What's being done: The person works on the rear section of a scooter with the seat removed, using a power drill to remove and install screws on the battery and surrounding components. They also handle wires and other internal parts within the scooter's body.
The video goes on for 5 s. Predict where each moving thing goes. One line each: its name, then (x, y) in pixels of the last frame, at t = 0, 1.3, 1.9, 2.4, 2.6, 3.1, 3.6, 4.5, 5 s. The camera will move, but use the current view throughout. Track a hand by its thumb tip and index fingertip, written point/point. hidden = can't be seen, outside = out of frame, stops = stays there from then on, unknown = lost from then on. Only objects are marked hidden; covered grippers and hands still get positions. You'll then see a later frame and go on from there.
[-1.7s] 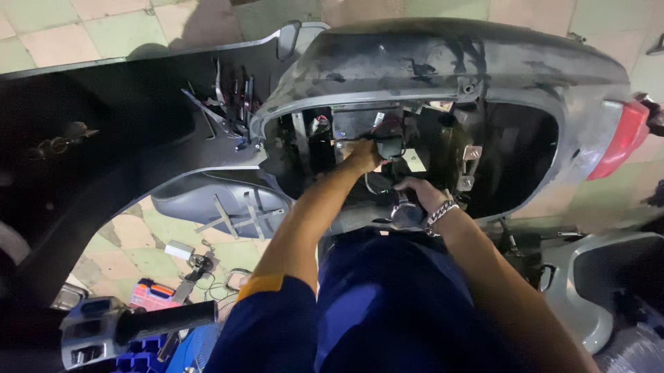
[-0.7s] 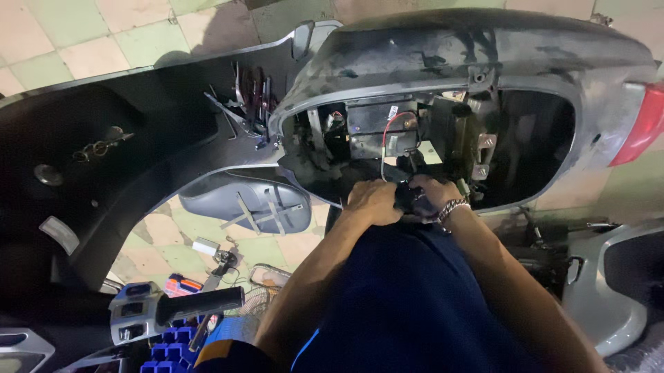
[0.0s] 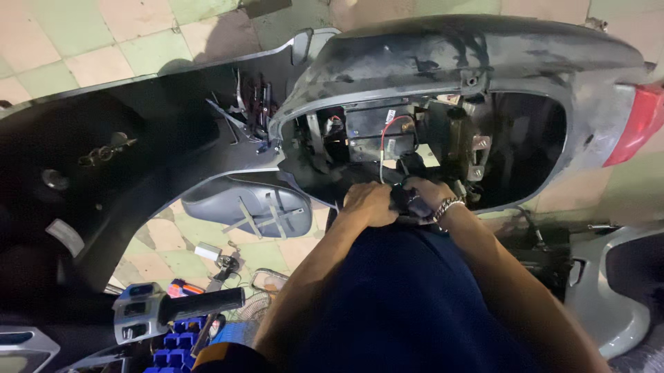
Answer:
cordless power drill: (409, 202) (405, 200) (404, 199) (409, 194) (411, 194) (402, 186) (404, 190) (402, 187) (402, 207)
left hand: (390, 214)/(382, 199) (392, 212)/(381, 197) (392, 211)/(382, 195) (395, 208)/(384, 197) (398, 194)/(393, 190) (394, 192)/(390, 188) (396, 194)/(392, 189) (393, 196)/(389, 183) (378, 207)/(377, 199)
right hand: (410, 185)/(405, 188) (407, 184)/(403, 189) (407, 184)/(406, 190) (410, 178)/(410, 175) (415, 182)/(416, 177) (414, 172)/(429, 179) (415, 172)/(423, 178) (413, 173)/(430, 178) (429, 177)/(427, 175)

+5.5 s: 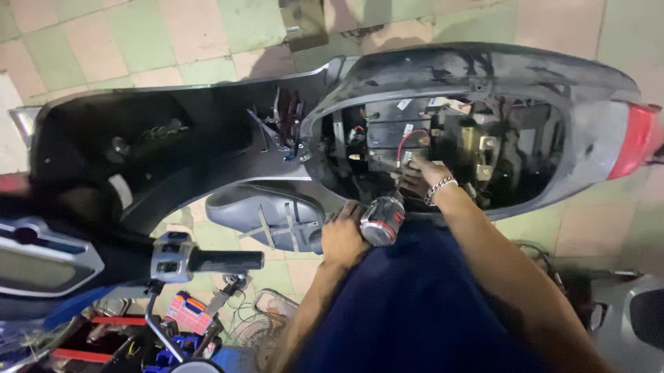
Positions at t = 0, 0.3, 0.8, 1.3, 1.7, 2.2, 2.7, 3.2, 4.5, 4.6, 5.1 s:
cordless power drill: (382, 220) (345, 283) (299, 212) (298, 195) (302, 194) (305, 179) (302, 173) (299, 142) (303, 138) stops
red battery wire with pale sleeve: (400, 148) (400, 148) (399, 147) (401, 164) (404, 176) (400, 178) (405, 184) (403, 174) (403, 174) (403, 174) hidden
left hand: (370, 235)/(367, 208) (342, 287)/(330, 265) (318, 224)/(319, 229) (316, 195)/(313, 198) (319, 201)/(313, 203) (321, 186)/(315, 187) (317, 180)/(308, 181) (306, 146)/(294, 147) (369, 123)/(365, 133) (369, 124)/(365, 134) (366, 128)/(365, 137)
right hand: (416, 155)/(408, 164) (354, 163)/(353, 171) (413, 144)/(418, 136) (434, 164)/(437, 156) (434, 175)/(431, 171) (418, 172)/(402, 165) (426, 184)/(422, 178) (422, 147)/(430, 126) (423, 138)/(424, 141) (422, 133)/(424, 137) (415, 148)/(417, 150)

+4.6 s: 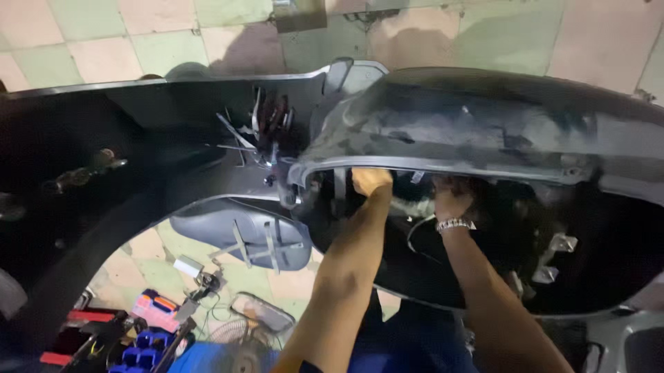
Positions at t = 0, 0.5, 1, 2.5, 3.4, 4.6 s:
dark green battery: (412, 197) (401, 188) (419, 212) outside (483, 237) hidden
left hand: (370, 141)/(364, 150) (366, 144)/(363, 154) (362, 215)/(360, 207) outside/(462, 356) (454, 281)/(451, 279) (367, 173)/(379, 158)
right hand: (443, 163)/(444, 165) (430, 177)/(431, 176) (445, 246)/(464, 219) outside (482, 251)/(501, 254) (385, 215)/(390, 187)

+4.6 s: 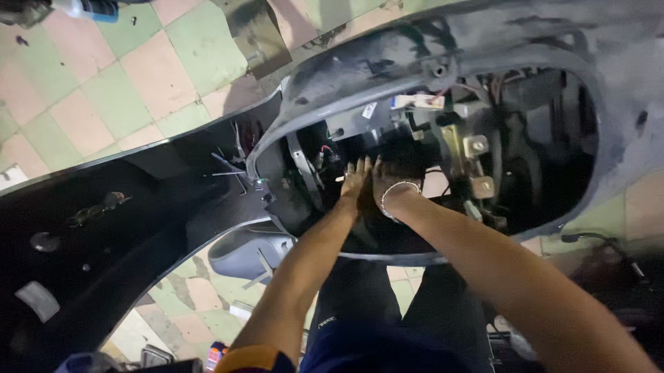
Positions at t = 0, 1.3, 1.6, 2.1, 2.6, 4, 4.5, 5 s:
dark green battery: (371, 171) (447, 372) outside (515, 225) (498, 221) hidden hidden hidden
dark green battery: (358, 117) hidden hidden hidden hidden (322, 146) (334, 149) (353, 158)
left hand: (372, 178)/(378, 158) outside/(387, 323) (490, 372)/(541, 343) (480, 225)/(503, 220) (483, 211)/(476, 190) (322, 162)/(297, 134) (309, 155)/(303, 148) (336, 171)/(326, 145)
right hand: (381, 204)/(379, 174) outside/(424, 329) outside/(554, 352) (486, 239)/(514, 227) (478, 243)/(496, 247) (339, 171)/(332, 126) (355, 134)/(354, 124) (360, 150)/(358, 133)

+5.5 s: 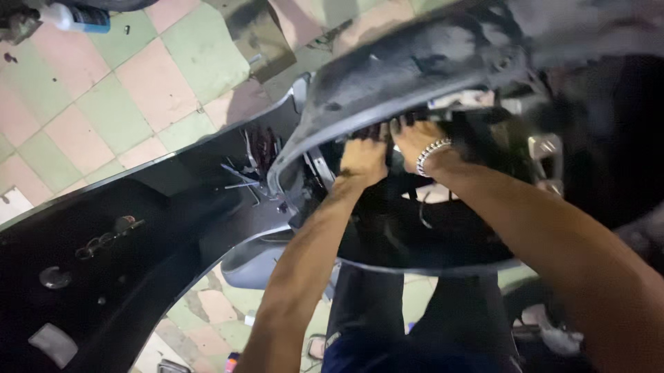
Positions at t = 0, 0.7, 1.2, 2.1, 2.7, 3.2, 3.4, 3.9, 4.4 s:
dark green battery: (388, 140) (575, 350) (604, 265) (655, 205) (655, 205) hidden hidden hidden hidden
left hand: (383, 166)/(382, 130) outside/(568, 340) (590, 288)/(616, 261) (572, 295)/(572, 267) (418, 217)/(406, 205) (405, 124)/(382, 117) (413, 135)/(396, 126) (391, 181)/(382, 176) (305, 218)/(314, 204)
right hand: (413, 159)/(401, 125) outside/(594, 347) (611, 293)/(615, 262) outside/(613, 303) (434, 242)/(441, 212) (426, 247)/(432, 220) (427, 243)/(430, 218) (425, 233)/(430, 214) (422, 229)/(426, 215)

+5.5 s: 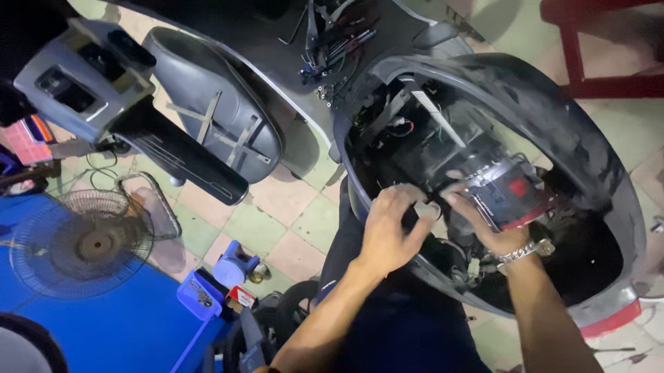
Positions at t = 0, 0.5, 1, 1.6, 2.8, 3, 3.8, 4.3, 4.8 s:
cordless power drill: (500, 190) (408, 183) (406, 183) (407, 181) (385, 170) (389, 172) (389, 171) (404, 209) (508, 250)
left hand: (436, 224)/(423, 192) (419, 221)/(395, 179) (418, 221)/(396, 181) (420, 223)/(397, 179) (385, 140)/(372, 123) (386, 142)/(374, 124) (386, 141)/(372, 126) (385, 136)/(385, 137) (345, 87)/(348, 90)
right hand: (448, 200)/(454, 184) (423, 196)/(428, 197) (421, 195)/(424, 196) (414, 194)/(421, 196) (392, 180)/(404, 177) (390, 183)/(400, 184) (396, 186)/(409, 175) (409, 237)/(428, 236) (463, 258)/(466, 240)

